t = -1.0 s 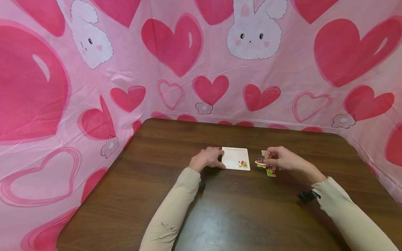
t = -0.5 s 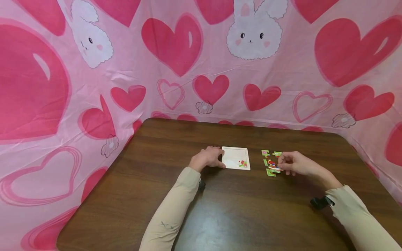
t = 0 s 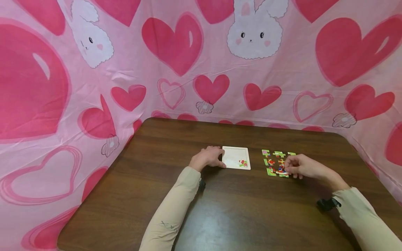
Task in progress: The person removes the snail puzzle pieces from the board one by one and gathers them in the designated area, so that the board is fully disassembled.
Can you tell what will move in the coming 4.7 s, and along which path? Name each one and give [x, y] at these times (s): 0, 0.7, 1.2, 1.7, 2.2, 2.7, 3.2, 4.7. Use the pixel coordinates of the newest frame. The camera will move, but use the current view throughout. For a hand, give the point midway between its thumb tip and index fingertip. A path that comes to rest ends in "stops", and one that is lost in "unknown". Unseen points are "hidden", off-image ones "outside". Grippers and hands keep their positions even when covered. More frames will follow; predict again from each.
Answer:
red and green corner jigsaw piece: [243, 163] [243, 163] [243, 163] [243, 163] [243, 163] [243, 163] [243, 162] [276, 163]
right hand: [288, 171] [290, 168] [269, 160] [253, 162] [248, 165] [246, 166] [247, 164] [282, 164]

